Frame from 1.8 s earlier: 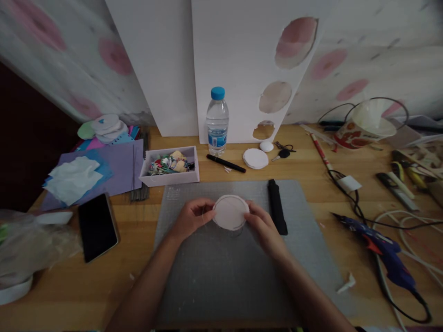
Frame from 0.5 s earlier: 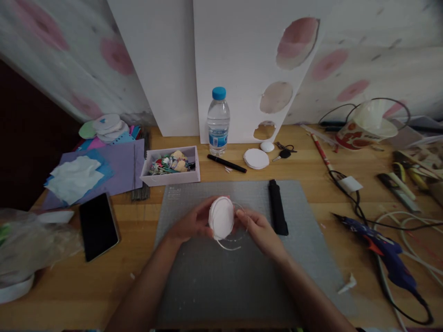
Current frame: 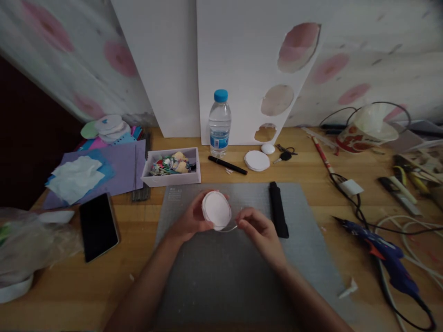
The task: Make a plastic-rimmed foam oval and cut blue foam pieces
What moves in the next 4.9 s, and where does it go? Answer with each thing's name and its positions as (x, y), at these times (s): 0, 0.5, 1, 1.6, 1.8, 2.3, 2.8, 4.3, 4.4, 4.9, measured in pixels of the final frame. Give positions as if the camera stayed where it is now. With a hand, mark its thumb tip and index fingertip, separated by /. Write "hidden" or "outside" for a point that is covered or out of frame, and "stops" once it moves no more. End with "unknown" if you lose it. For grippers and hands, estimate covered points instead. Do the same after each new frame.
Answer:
white foam oval with plastic rim strip: (217, 210) (218, 216) (218, 218) (211, 225) (211, 222) (208, 212) (211, 212) (233, 197) (228, 198) (217, 210)
left hand: (216, 227)/(219, 193) (213, 234)/(223, 198) (213, 238)/(224, 199) (210, 241)/(222, 209) (214, 237)/(220, 207) (220, 227)/(214, 199) (223, 228)/(210, 183) (212, 211)/(214, 200) (212, 206)/(213, 197) (199, 202)/(219, 200)
right hand: (239, 221)/(240, 224) (238, 219)/(241, 224) (237, 219)/(238, 219) (229, 222)/(234, 225) (231, 219)/(240, 224) (225, 224)/(223, 234) (232, 218)/(229, 225) (260, 225)/(254, 232) (251, 230)/(246, 237) (247, 227)/(244, 233)

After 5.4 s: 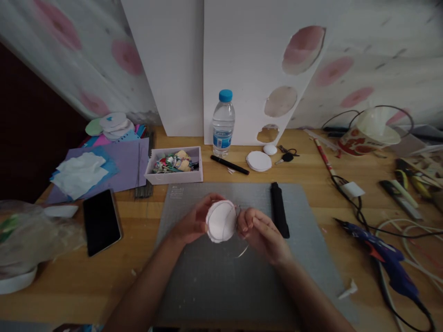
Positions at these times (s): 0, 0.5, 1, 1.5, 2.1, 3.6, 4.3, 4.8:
white foam oval with plastic rim strip: (221, 221) (222, 236) (222, 238) (222, 239) (222, 238) (218, 228) (222, 227) (224, 225)
left hand: (206, 227)/(224, 201) (216, 223)/(237, 227) (223, 223)/(239, 227) (224, 225)/(239, 228) (224, 225)/(237, 232) (215, 209)/(234, 218) (214, 211)/(233, 211) (220, 213)/(236, 221)
right hand: (254, 218)/(251, 229) (241, 226)/(234, 220) (238, 226)/(232, 223) (238, 228)/(232, 221) (238, 227)/(231, 222) (233, 230)/(228, 210) (242, 229)/(239, 225) (238, 223)/(235, 215)

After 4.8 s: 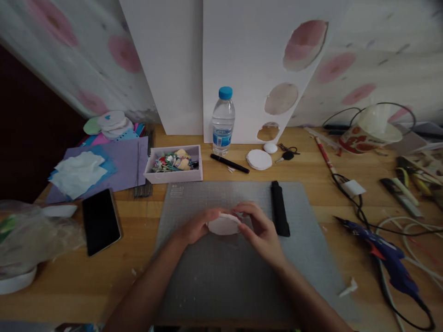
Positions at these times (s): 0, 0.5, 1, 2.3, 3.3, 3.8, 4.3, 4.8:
white foam oval with plastic rim strip: (224, 224) (230, 228) (228, 229) (225, 216) (219, 216) (215, 215) (218, 223) (220, 222)
left hand: (220, 212)/(236, 220) (229, 219)/(227, 217) (226, 217)/(225, 220) (215, 215)/(229, 201) (216, 227)/(223, 200) (223, 230)/(217, 202) (226, 239)/(231, 207) (231, 245)/(233, 208)
right hand: (239, 222)/(236, 214) (237, 219)/(232, 219) (237, 220)/(234, 224) (236, 217)/(240, 210) (239, 210)/(238, 225) (236, 213)/(235, 226) (238, 215)/(233, 218) (238, 214)/(233, 218)

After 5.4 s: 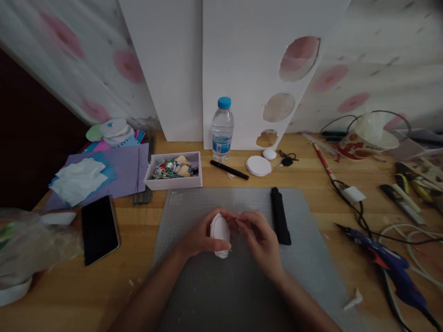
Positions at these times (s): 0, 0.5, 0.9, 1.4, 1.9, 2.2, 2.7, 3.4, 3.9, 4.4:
pale pink craft supply box: (174, 172) (174, 172) (174, 172) (174, 172) (174, 172) (174, 172) (174, 172) (174, 173) (171, 184) (177, 212)
left hand: (230, 250)/(233, 221) (231, 248)/(232, 227) (231, 251)/(233, 226) (231, 249)/(233, 226) (224, 236)/(225, 212) (226, 240)/(225, 206) (210, 234)/(213, 218) (167, 186)/(169, 173) (167, 206)/(172, 203) (173, 234)/(178, 228)
right hand: (241, 224)/(238, 220) (242, 226)/(236, 226) (244, 224)/(239, 228) (243, 227)/(236, 231) (249, 216)/(244, 212) (236, 220)/(233, 223) (258, 222)/(255, 211) (283, 228)/(278, 217) (281, 234)/(273, 229) (216, 213)/(203, 211)

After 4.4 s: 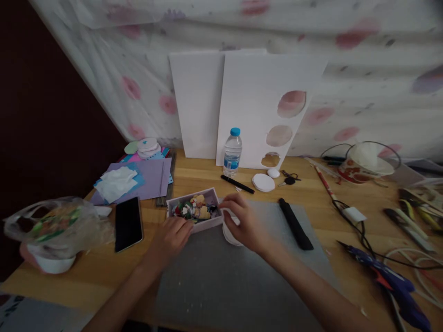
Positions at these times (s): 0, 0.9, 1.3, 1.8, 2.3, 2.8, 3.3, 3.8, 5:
bunch of colorful flower decorations: (195, 208) (192, 198) (192, 203) (157, 208) (176, 205) (195, 220) (206, 213) (218, 208) (179, 219)
left hand: (191, 228)/(194, 224) (181, 200)/(176, 200) (196, 207)/(190, 198) (159, 210)/(150, 202) (177, 211)/(172, 202) (193, 223)/(191, 211) (189, 216)/(191, 211) (184, 210)/(186, 212) (173, 220)/(167, 212)
right hand: (227, 212)/(217, 209) (211, 193)/(216, 193) (202, 201)/(206, 199) (204, 201)/(203, 199) (202, 193)/(209, 190) (207, 217)/(211, 212) (217, 206)/(224, 205) (226, 205)/(231, 203) (205, 213)/(202, 211)

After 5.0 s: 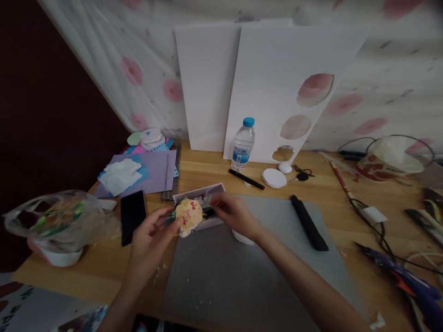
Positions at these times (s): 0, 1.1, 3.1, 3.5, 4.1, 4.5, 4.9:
pale pink craft supply box: (201, 207) (201, 207) (201, 207) (201, 207) (204, 209) (210, 196) (223, 198)
bunch of colorful flower decorations: (187, 216) (187, 219) hidden (153, 163) stops
slim green-handled craft tool: hidden hidden (213, 207) (213, 207) (261, 192) (302, 180) (267, 200)
right hand: (215, 210)/(211, 208) (231, 196)/(229, 197) (308, 259)/(309, 254) (291, 245)/(285, 245) (216, 202)/(215, 203) (281, 183)/(278, 178) (255, 198)/(257, 197)

